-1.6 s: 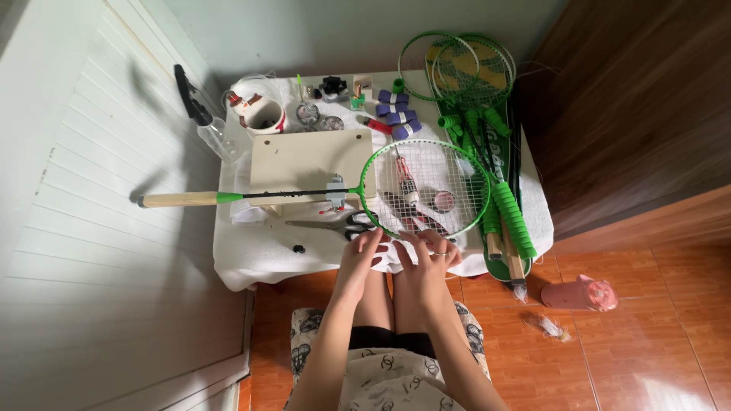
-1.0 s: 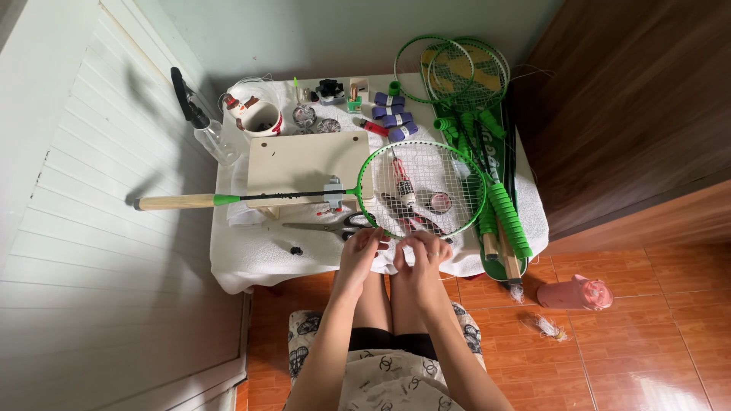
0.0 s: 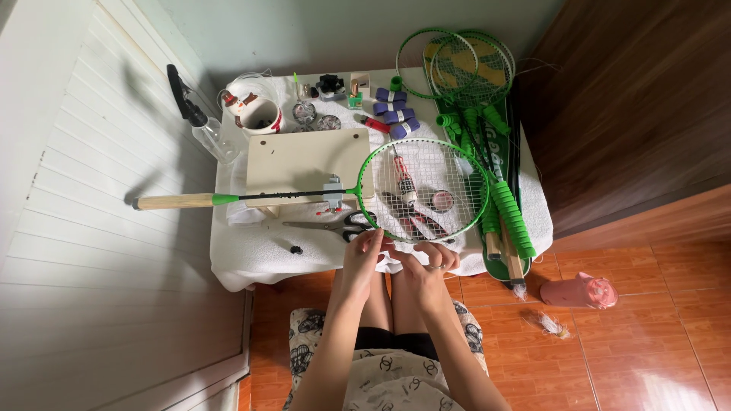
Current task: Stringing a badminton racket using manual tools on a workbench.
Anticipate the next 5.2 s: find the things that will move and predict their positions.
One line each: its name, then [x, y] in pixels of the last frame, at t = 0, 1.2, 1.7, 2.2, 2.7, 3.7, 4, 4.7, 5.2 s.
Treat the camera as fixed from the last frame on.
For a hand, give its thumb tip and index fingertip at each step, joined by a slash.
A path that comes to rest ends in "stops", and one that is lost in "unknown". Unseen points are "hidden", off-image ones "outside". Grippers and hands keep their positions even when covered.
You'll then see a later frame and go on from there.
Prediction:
left hand: [380, 232]/[387, 237] [392, 243]/[399, 248] [395, 241]/[403, 248] [392, 242]/[401, 248] [394, 241]/[404, 247] [394, 242]/[397, 243] [394, 240]/[396, 242] [383, 234]/[385, 241] [384, 234]/[387, 241]
right hand: [404, 263]/[393, 256] [400, 252]/[393, 250] [404, 252]/[398, 249] [399, 252]/[397, 248] [400, 251]/[398, 246] [402, 249]/[396, 246] [405, 246]/[400, 245] [414, 250]/[413, 247] [410, 247]/[408, 243]

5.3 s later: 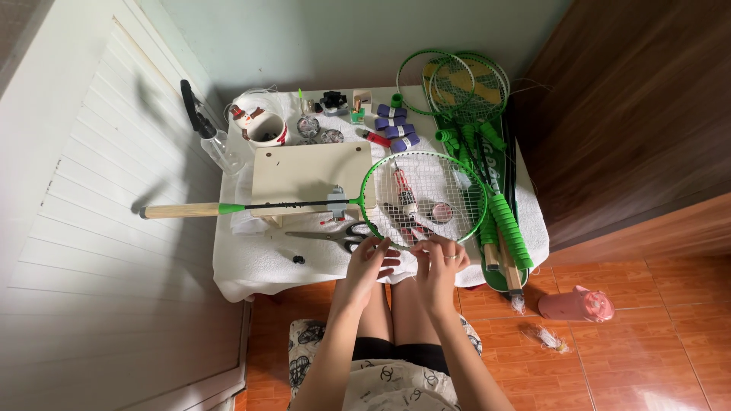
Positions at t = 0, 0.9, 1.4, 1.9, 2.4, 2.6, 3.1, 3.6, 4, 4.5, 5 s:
black-handled scissors: [339, 236] [339, 236] [339, 236] [339, 236] [339, 236] [339, 236] [364, 249] [487, 291] [484, 276] [454, 257] [448, 252]
left hand: [386, 242]/[390, 245] [383, 242]/[389, 242] [384, 243]/[390, 241] [404, 253]/[405, 250] [405, 259]/[402, 258] [417, 278]/[419, 278] [391, 266]/[395, 265] [407, 259]/[410, 258] [413, 257]/[415, 259] stops
right hand: [416, 251]/[416, 247] [408, 254]/[405, 249] [410, 261]/[409, 261] [411, 260]/[408, 258] [408, 263]/[412, 259] [384, 257]/[385, 247] [382, 262]/[380, 241] [501, 314]/[500, 306] [501, 289]/[490, 287] [470, 284]/[476, 269] [462, 281]/[473, 267]

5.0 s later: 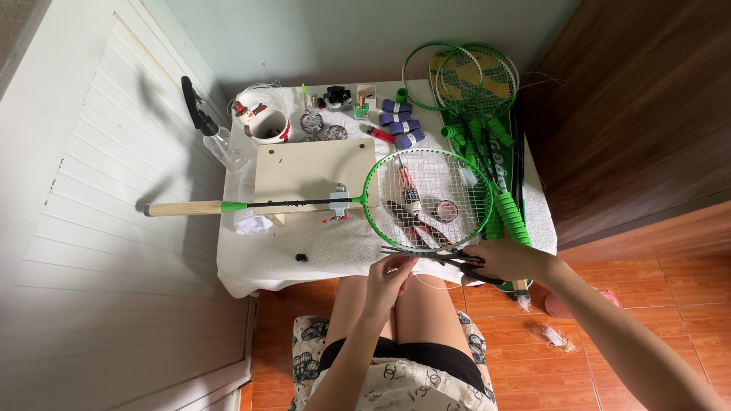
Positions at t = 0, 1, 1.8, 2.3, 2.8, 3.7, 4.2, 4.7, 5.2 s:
black-handled scissors: [445, 258] [359, 246] [343, 222] stops
left hand: [414, 260]/[415, 264] [310, 233]/[317, 236] [342, 222]/[330, 201] [349, 222]/[328, 192] [342, 220]/[329, 192] [346, 224]/[330, 186] [339, 221]/[328, 185] [329, 226]/[323, 183] [326, 204]/[323, 179]
right hand: [461, 284]/[473, 270] [371, 262]/[383, 244] [434, 310]/[428, 299] [338, 350]/[323, 325] [335, 340]/[331, 323] [325, 231]/[353, 206] [330, 229]/[356, 210] [341, 224]/[366, 213] [319, 223]/[350, 206]

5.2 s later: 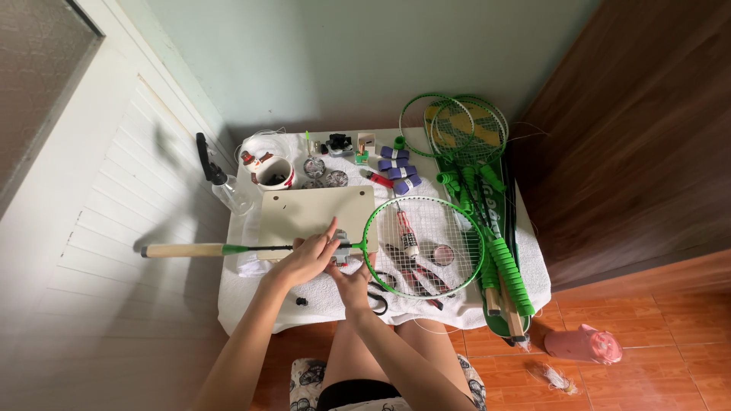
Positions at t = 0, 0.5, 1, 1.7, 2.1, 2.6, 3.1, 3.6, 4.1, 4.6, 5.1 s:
green and white badminton racket: [363, 245] [360, 190] [392, 193] [391, 199] [384, 206] [389, 207] [391, 206] [392, 207] [398, 231] [391, 243] [396, 238]
left hand: [335, 243]/[331, 218] [346, 216]/[350, 209] [392, 225]/[399, 218] [393, 215]/[404, 215] [389, 211]/[397, 198] [391, 210]/[401, 211] [400, 215]/[403, 202] [401, 218]/[404, 202] [401, 237]/[410, 227] [393, 247]/[401, 239] [343, 190]/[315, 160]
right hand: [328, 262]/[357, 244] [388, 280]/[399, 263] [389, 320]/[382, 303] [392, 311]/[395, 297] [393, 314]/[394, 300] [433, 278]/[430, 263] [405, 209]/[395, 193] [392, 202]/[385, 186] [479, 100]/[483, 64] [457, 114]/[444, 105] [460, 114]/[459, 99]

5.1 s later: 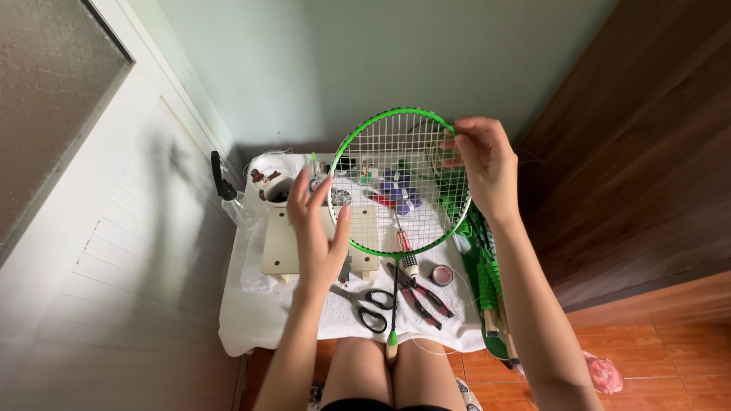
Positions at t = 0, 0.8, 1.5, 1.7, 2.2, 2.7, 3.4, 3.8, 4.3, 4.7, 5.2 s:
left hand: [347, 209]/[321, 180] [387, 184]/[368, 151] [393, 190]/[389, 153] [394, 190]/[394, 153] [393, 191]/[395, 152] [386, 187]/[379, 152] [383, 187]/[355, 150] [381, 189]/[362, 153] [380, 192]/[366, 158] [383, 193]/[374, 156] [383, 193]/[377, 155]
right hand: [460, 140]/[459, 126] [431, 169]/[420, 150] [430, 173]/[420, 153] [429, 172]/[419, 151] [435, 169]/[424, 153] [449, 165]/[441, 151] [450, 165]/[443, 155] [431, 173]/[419, 159] [435, 171]/[423, 160] [436, 171]/[425, 160] [444, 169]/[434, 159]

